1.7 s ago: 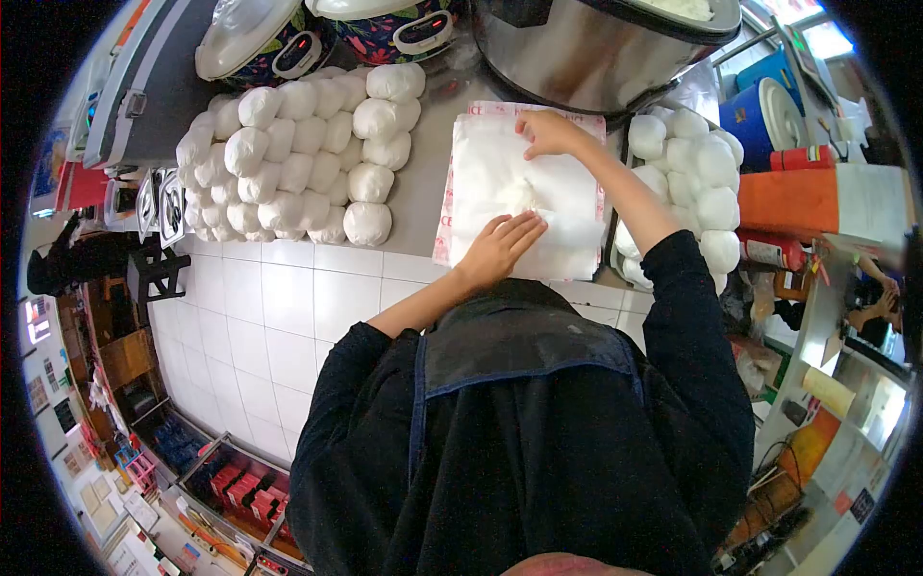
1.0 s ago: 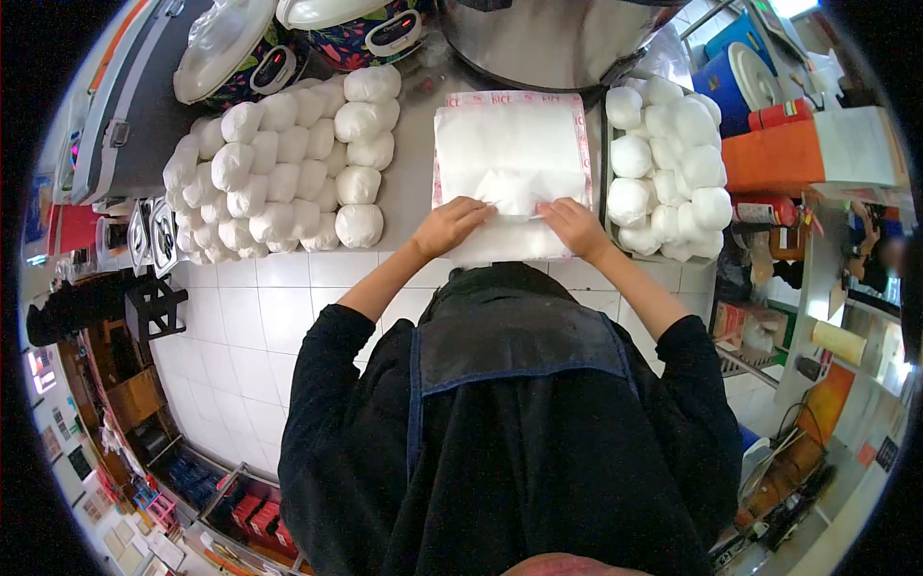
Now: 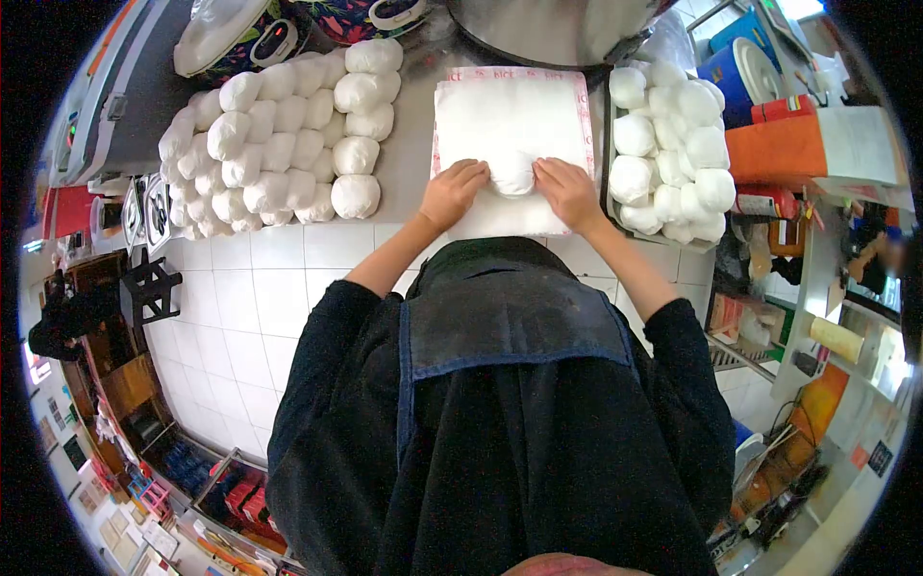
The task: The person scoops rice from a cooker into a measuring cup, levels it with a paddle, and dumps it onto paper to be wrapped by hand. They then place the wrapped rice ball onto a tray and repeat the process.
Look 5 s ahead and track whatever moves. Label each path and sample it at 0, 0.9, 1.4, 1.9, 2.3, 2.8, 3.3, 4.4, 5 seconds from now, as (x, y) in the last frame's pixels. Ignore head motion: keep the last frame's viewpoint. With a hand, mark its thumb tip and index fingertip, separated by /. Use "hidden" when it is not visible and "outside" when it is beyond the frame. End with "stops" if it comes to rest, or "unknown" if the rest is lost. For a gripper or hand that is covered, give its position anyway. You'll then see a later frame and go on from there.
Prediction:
paper-wrapped rice ball: (511, 173) (514, 153) (499, 155) (356, 129) (352, 112) stops
left hand: (479, 180)/(485, 170) (506, 157)/(511, 150) (502, 148)/(490, 133) (328, 178)/(304, 167) (356, 137)/(353, 122) outside outside unknown
right hand: (539, 184)/(540, 166) (523, 158)/(517, 149) (494, 170)/(516, 135) (365, 110)/(367, 121) (360, 118)/(384, 111) outside outside outside outside

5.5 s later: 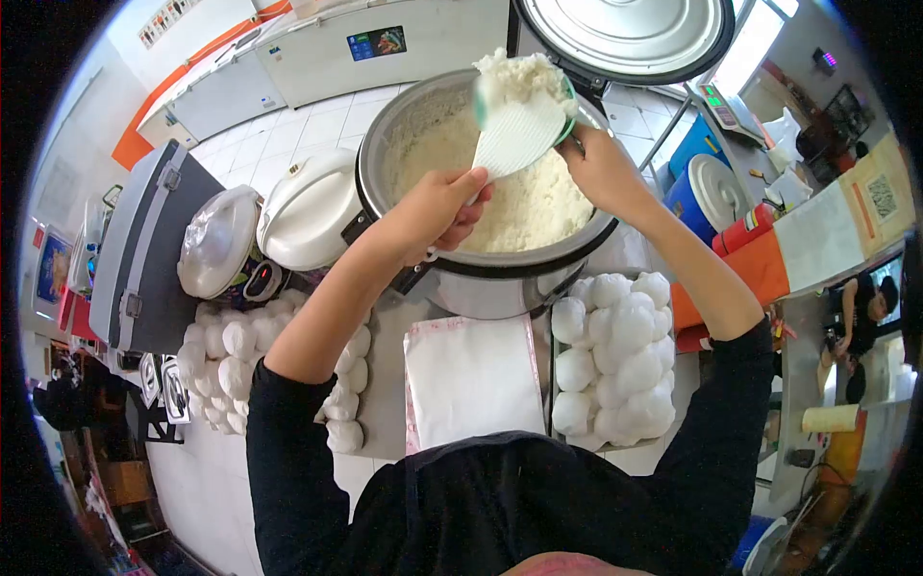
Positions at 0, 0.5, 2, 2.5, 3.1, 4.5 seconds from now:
green measuring cup with handle: (531, 104) (544, 125) hidden hidden hidden hidden
left hand: (485, 164)/(483, 198) (498, 155)/(505, 179) unknown
right hand: (554, 132)/(552, 122) (575, 149)/(579, 136) unknown

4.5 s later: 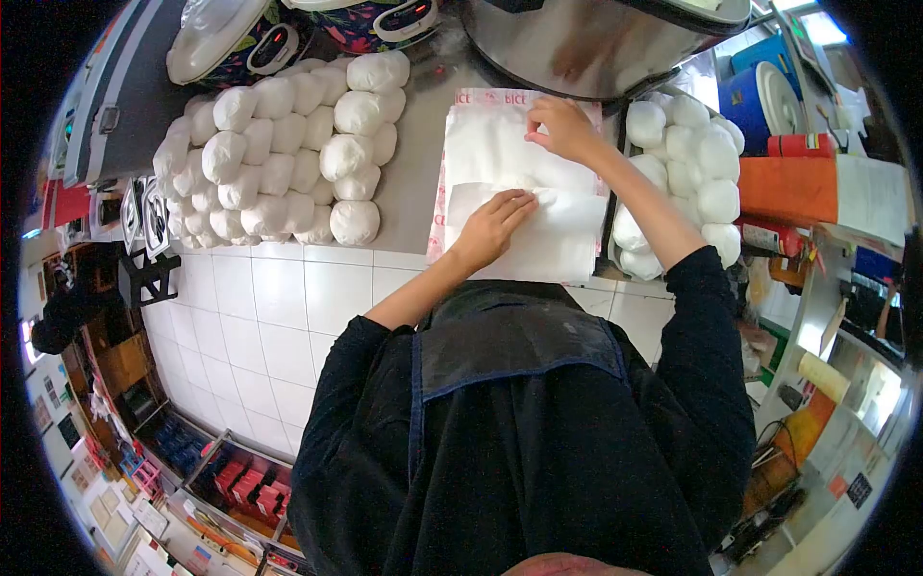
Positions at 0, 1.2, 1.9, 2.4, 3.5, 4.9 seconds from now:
paper-wrapped rice ball: (519, 187) (520, 196) (516, 188) (517, 199) (529, 192) (331, 204)
left hand: (510, 221)/(534, 197) (504, 204)/(517, 187) (493, 197)/(484, 165) (494, 214)/(495, 205) (523, 195)/(516, 192) (344, 219)/(340, 195)
right hand: (529, 134)/(536, 122) (538, 220)/(537, 209) (550, 184)/(551, 162) (549, 212)/(547, 195) (538, 196)/(536, 190) (424, 134)/(411, 121)

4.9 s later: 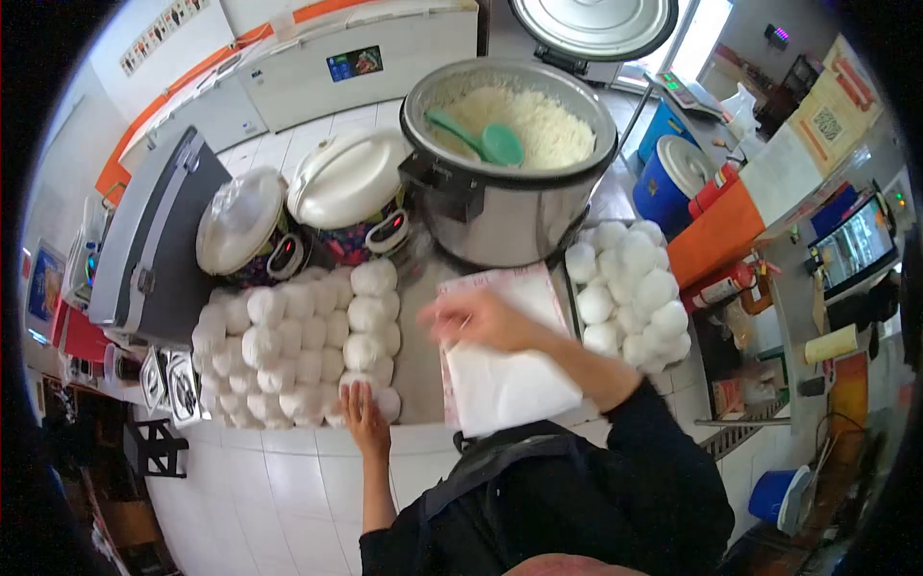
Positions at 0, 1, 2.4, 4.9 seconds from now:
green measuring cup with handle: (498, 144) (517, 133) (515, 148) (639, 197)
white rice paddle: hidden (481, 94) (379, 93) hidden
left hand: (372, 401)/(367, 381) (463, 113)/(450, 118) (394, 127)/(416, 126) (487, 177)/(476, 144)
right hand: (435, 324)/(424, 317) (515, 101)/(513, 99) (545, 132)/(549, 140) (611, 204)/(628, 168)

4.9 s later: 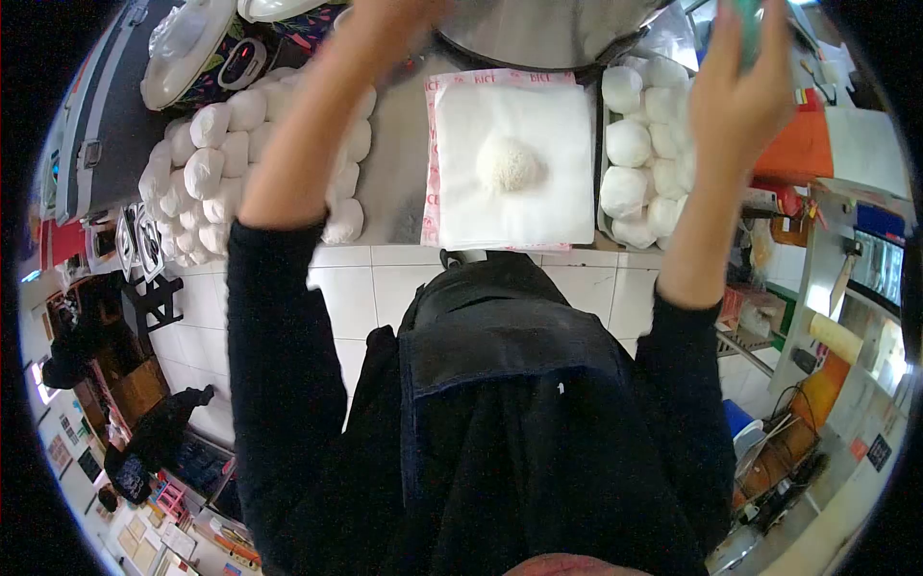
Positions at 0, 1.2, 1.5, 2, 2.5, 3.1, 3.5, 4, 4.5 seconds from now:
paper-wrapped rice ball: (508, 164) (506, 165) (507, 166) (503, 194) (502, 177) (500, 180) (512, 195) (503, 184) (497, 197)
left hand: outside (489, 210)/(486, 203) (494, 201)/(486, 190) (443, 231)/(461, 219) (513, 236)/(521, 188) (490, 211)/(506, 191) (467, 213)/(483, 191) (473, 173)/(471, 142) (469, 197)/(466, 196)
right hand: (707, 5)/outside (534, 217)/(540, 213) (528, 217)/(529, 206) (537, 229)/(534, 224) (520, 112)/(526, 99) (515, 175)/(522, 167) (533, 230)/(530, 213) (533, 174)/(542, 162) (526, 201)/(527, 188)

